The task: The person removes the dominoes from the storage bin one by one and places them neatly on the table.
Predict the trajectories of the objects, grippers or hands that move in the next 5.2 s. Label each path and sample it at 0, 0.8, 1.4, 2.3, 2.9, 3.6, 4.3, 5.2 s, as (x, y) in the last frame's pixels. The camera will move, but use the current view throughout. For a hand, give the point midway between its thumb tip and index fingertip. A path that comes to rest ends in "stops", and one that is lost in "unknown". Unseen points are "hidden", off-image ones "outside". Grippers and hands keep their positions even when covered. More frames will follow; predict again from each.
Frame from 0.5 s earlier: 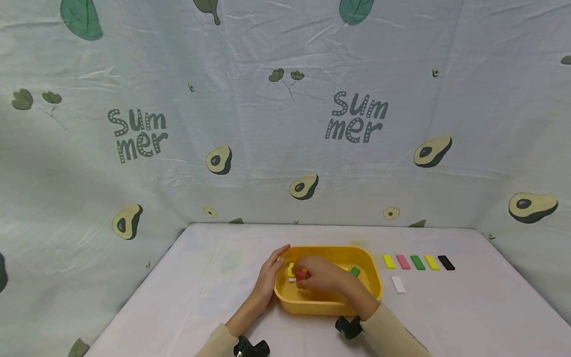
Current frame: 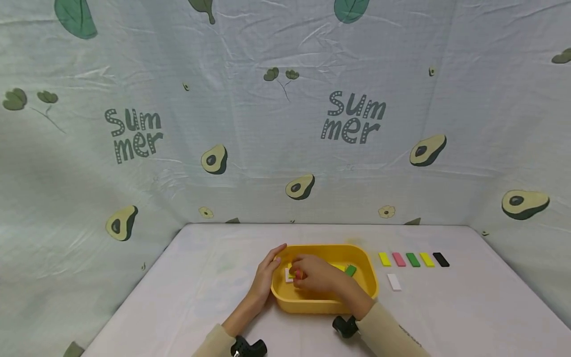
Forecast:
yellow domino: (291, 272) (297, 274) (302, 275) (304, 271) (330, 261) (377, 255) (408, 268) (412, 280)
right hand: (289, 280) (290, 280) (294, 284) (297, 280) (324, 266) (369, 260) (399, 271) (405, 282)

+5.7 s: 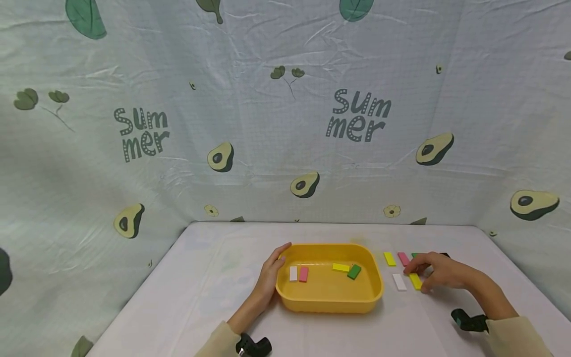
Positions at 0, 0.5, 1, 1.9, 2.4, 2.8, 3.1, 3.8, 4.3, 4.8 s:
right hand: (408, 282) (409, 277) (407, 264) (364, 250) (331, 249) (303, 261) (298, 274) (301, 281) stops

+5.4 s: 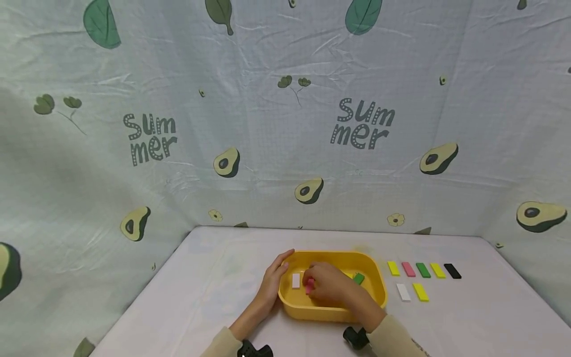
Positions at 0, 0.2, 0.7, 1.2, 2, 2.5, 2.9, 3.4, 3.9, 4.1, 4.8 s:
pink domino: (310, 286) (310, 286) (310, 286) (309, 286) (310, 286) (312, 282) (317, 275) (329, 263) (343, 258) (354, 259) (409, 269)
right hand: (302, 291) (302, 290) (301, 291) (302, 290) (302, 291) (304, 285) (309, 279) (321, 267) (335, 262) (346, 261) (401, 271)

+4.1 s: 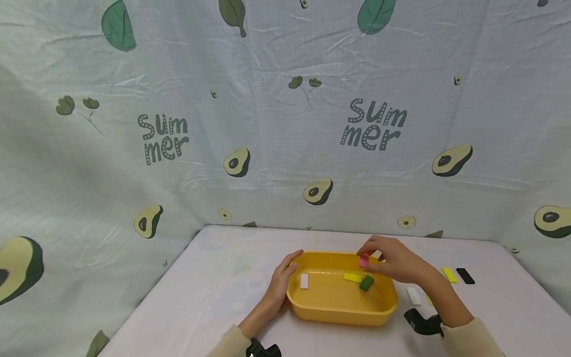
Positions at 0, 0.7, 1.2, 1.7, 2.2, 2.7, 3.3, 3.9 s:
pink domino: (364, 261) (420, 273) (449, 290) stops
right hand: (355, 263) (411, 274) (439, 286) (437, 293) (436, 293) (437, 291) (421, 279) (348, 265)

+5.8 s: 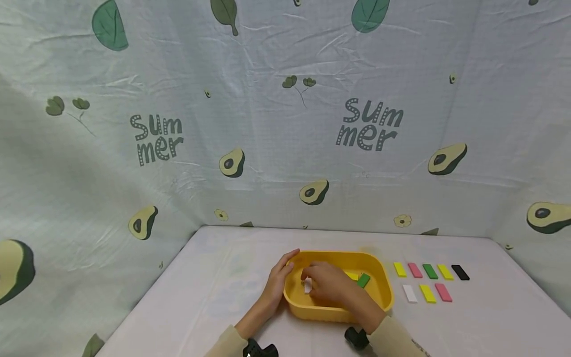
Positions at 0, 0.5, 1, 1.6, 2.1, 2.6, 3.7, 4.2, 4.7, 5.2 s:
white domino: (308, 286) (311, 285) (317, 279) (339, 271) (362, 266) (384, 266) (430, 272) (448, 274) (454, 275) (457, 275)
right hand: (302, 288) (306, 290) (310, 283) (332, 276) (353, 273) (374, 271) (420, 273) (437, 271) (444, 273) (448, 273)

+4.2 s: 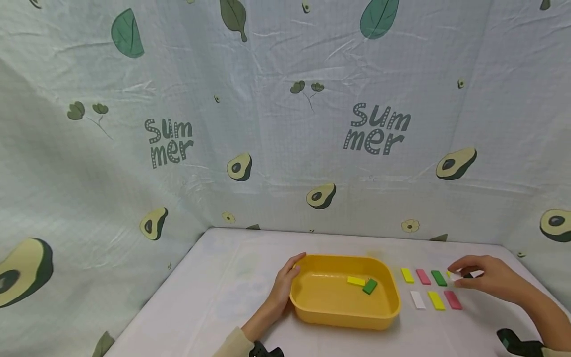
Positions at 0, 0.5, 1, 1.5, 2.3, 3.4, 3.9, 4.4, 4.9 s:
white domino: (457, 278) (463, 278) (466, 279) (470, 283) (470, 302) stops
right hand: (445, 275) (453, 277) (456, 277) (461, 278) (460, 301) (458, 304) (461, 297) (441, 276) (378, 263)

